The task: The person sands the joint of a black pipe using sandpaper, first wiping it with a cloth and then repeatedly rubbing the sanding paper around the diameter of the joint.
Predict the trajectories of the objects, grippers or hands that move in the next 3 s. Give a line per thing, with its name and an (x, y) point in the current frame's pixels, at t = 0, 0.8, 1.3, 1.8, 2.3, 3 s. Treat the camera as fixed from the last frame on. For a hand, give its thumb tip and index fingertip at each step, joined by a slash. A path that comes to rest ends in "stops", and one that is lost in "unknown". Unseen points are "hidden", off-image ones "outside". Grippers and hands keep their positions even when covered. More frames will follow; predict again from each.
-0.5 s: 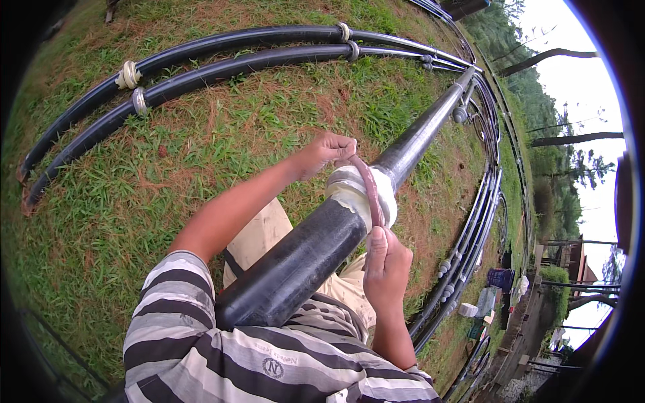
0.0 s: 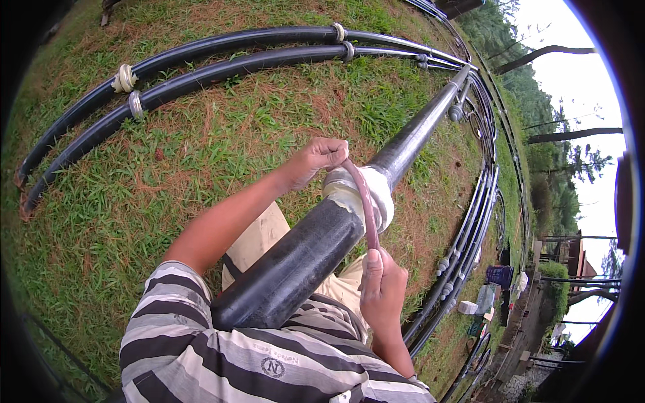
reddish-brown sandpaper strip: (366, 199) (359, 199) (361, 192) (369, 195) (370, 184) (383, 190)
left hand: (347, 150)/(338, 168) (345, 152)/(337, 167) (346, 149)/(334, 164) (352, 151)/(344, 167) (357, 149)/(344, 162) (370, 152)/(350, 159)
right hand: (376, 244)/(368, 266) (375, 240)/(371, 257) (372, 233)/(372, 251) (377, 237)/(371, 253) (376, 227)/(372, 249) (380, 239)/(369, 252)

